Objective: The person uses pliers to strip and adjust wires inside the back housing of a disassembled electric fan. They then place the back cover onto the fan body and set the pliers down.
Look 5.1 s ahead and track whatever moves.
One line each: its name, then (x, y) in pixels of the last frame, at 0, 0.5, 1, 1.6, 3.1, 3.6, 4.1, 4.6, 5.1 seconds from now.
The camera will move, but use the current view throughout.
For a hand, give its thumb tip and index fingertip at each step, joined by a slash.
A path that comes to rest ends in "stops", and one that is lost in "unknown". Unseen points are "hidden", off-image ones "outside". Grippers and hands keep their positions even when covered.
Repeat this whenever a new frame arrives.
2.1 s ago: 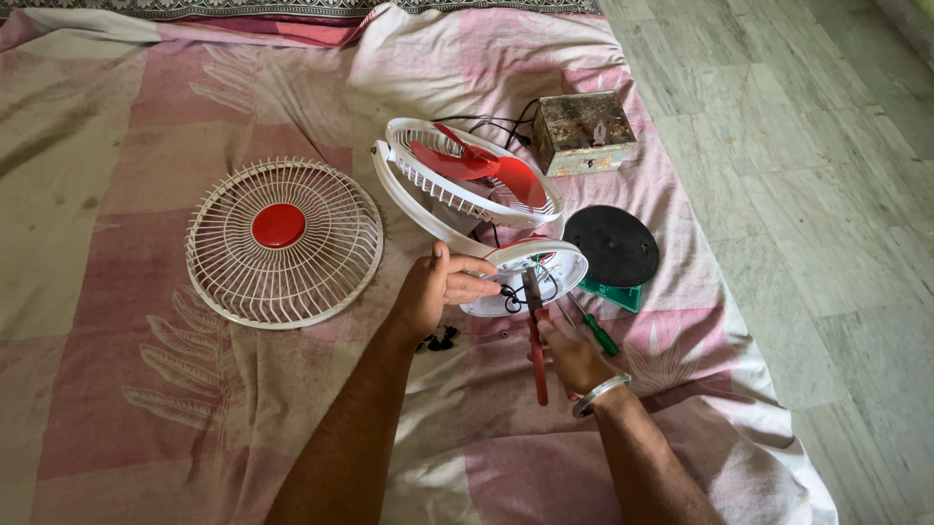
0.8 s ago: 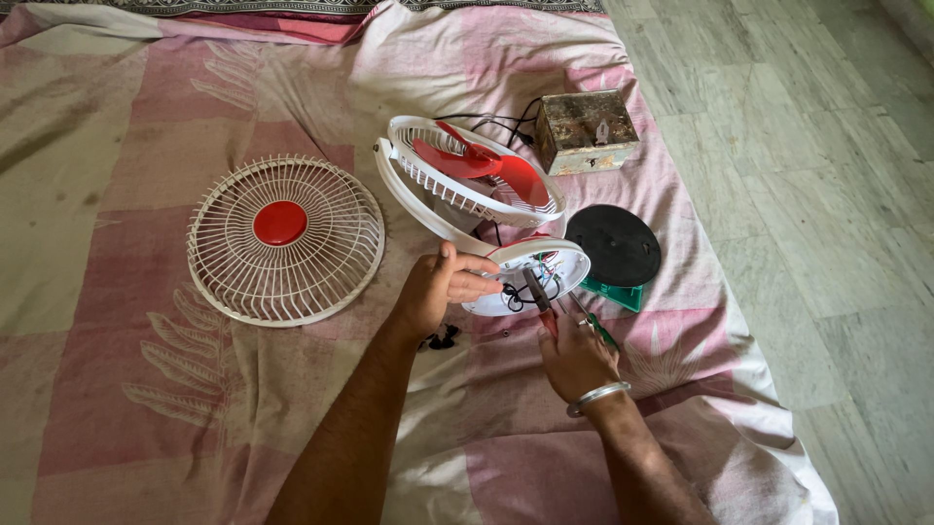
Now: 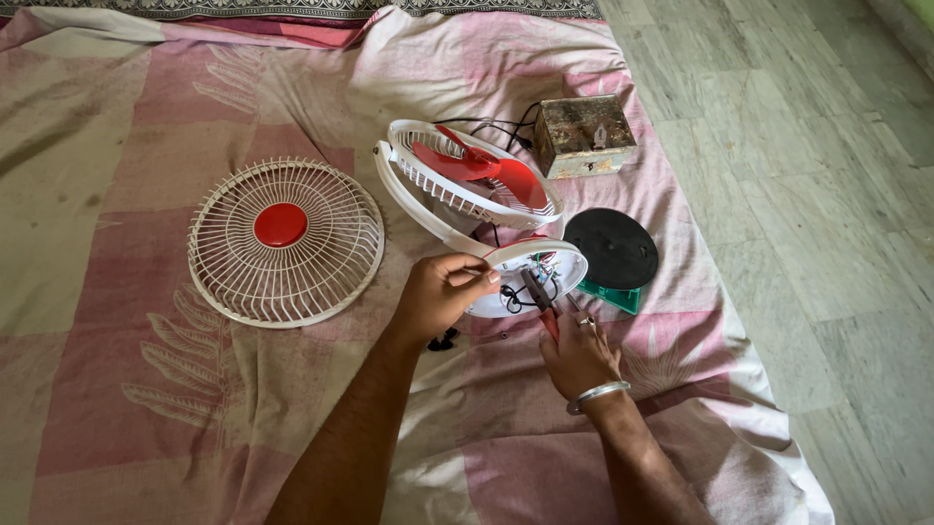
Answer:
left hand: (494, 278)/(495, 276) (494, 266)/(477, 276) (494, 267)/(464, 266) (492, 266)/(459, 240) stops
right hand: (545, 334)/(560, 326) (546, 320)/(533, 325) (548, 318)/(533, 326) (547, 318)/(530, 328) (549, 313)/(529, 326) (548, 330)/(552, 341) (542, 333)/(555, 331) (553, 313)/(532, 328) (546, 329)/(559, 337)

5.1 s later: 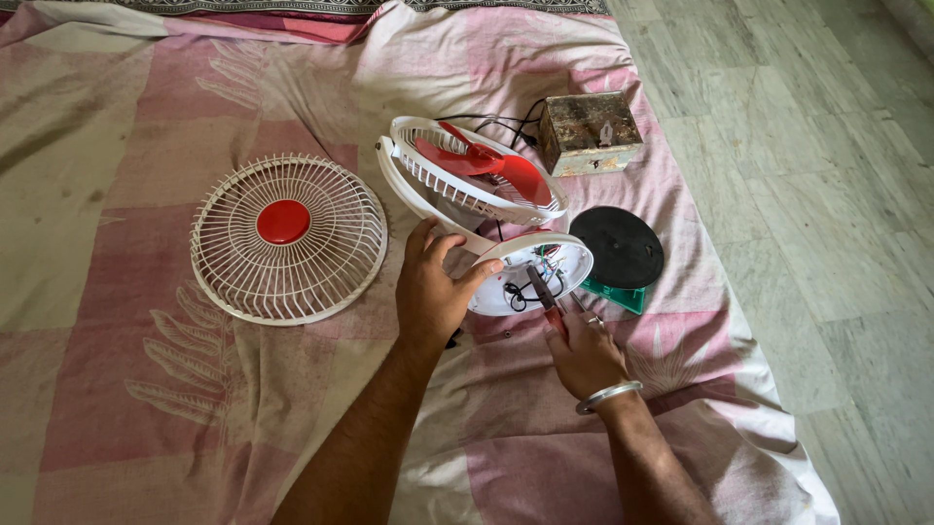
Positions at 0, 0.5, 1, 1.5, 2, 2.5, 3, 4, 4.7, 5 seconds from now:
red-handled pliers: (555, 319) (546, 323) (551, 318) (534, 330) (540, 322) stops
right hand: (550, 328)/(564, 337) (553, 319)/(538, 327) (545, 327)/(557, 336) (546, 317)/(526, 330) (554, 312)/(532, 323) (542, 331)/(549, 344) (553, 316)/(534, 327) (543, 325)/(539, 324) (550, 315)/(528, 326) (552, 310)/(530, 330)

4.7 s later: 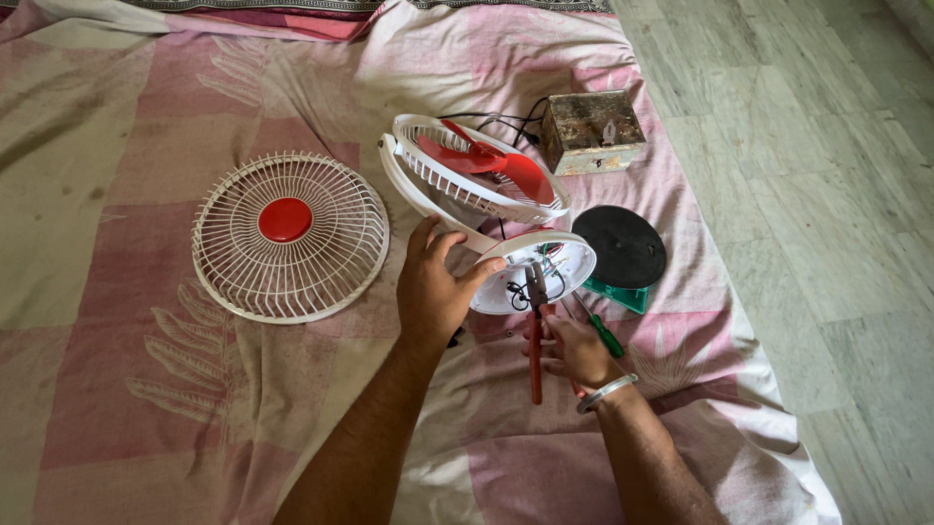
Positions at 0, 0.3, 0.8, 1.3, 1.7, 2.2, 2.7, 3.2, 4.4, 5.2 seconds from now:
red-handled pliers: (539, 324) (544, 323) (543, 324) (549, 320) (538, 327) (544, 321) (558, 318) (540, 319) (541, 323) (531, 326)
right hand: (552, 314)/(530, 324) (554, 308)/(532, 328) (554, 314)/(539, 331) (543, 330)/(559, 324) (550, 317)/(530, 330) (556, 311)/(535, 319) (551, 331)/(568, 330) (557, 307)/(537, 326) (556, 302)/(523, 313) (548, 315)/(524, 326)

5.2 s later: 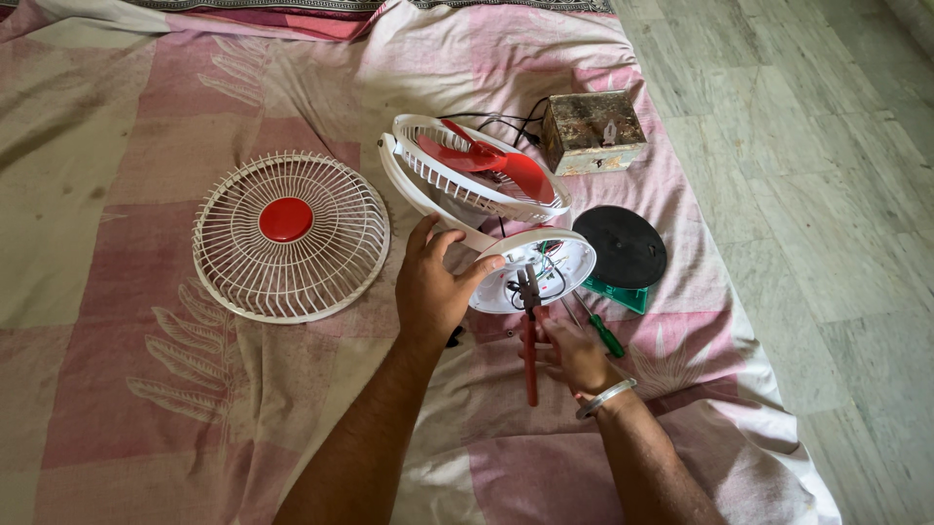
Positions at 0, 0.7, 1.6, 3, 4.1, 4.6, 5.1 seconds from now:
red-handled pliers: (531, 325) (547, 320) (548, 315) (537, 323) (526, 331) (536, 320) (535, 323)
right hand: (548, 314)/(524, 325) (547, 339)/(563, 320) (550, 318)/(540, 325) (543, 336)/(551, 350) (533, 333)/(521, 333) (552, 308)/(530, 325) (540, 332)/(540, 339)

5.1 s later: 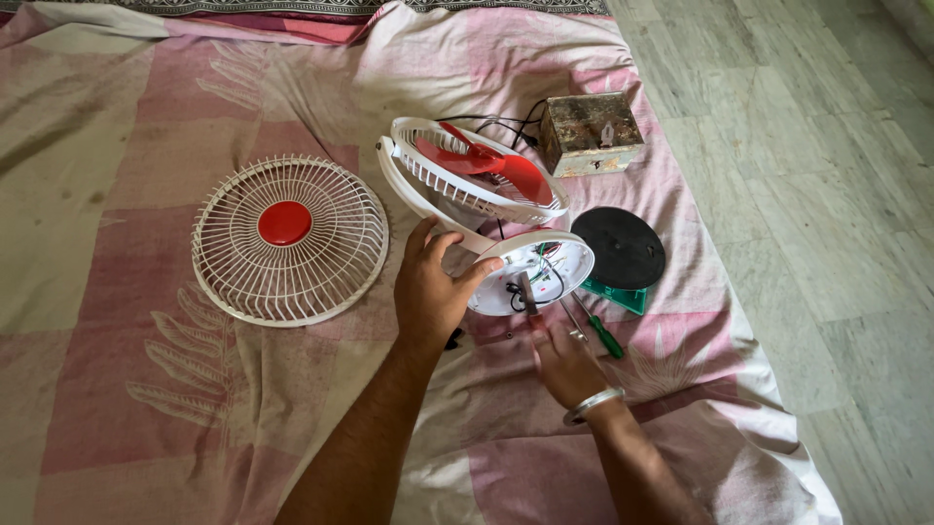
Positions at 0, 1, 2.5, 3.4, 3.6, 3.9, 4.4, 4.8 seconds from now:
right hand: (539, 333)/(539, 340) (541, 330)/(543, 332) (555, 322)/(529, 322) (557, 322)/(528, 321) (545, 326)/(545, 324) (543, 337)/(559, 324) (560, 320)/(530, 321) (546, 341)/(558, 337)

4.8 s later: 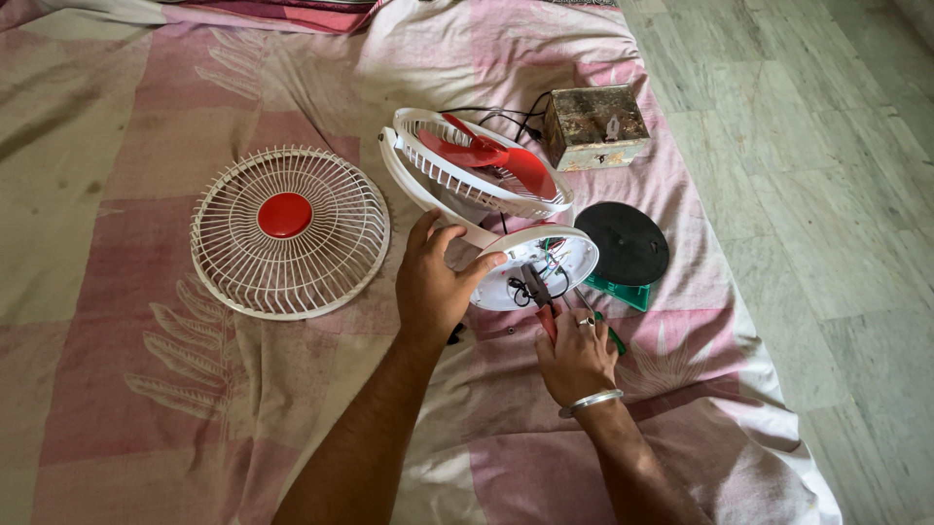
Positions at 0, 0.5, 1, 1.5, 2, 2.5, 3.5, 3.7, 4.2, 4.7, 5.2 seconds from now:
right hand: (547, 335)/(559, 331) (559, 316)/(524, 313) (560, 315)/(535, 316) (561, 314)/(526, 309) (536, 338)/(541, 331) (557, 317)/(528, 319) (563, 310)/(533, 316) (552, 331)/(561, 328) (562, 316)/(532, 316) (556, 334)/(569, 328) (563, 317)/(533, 316)

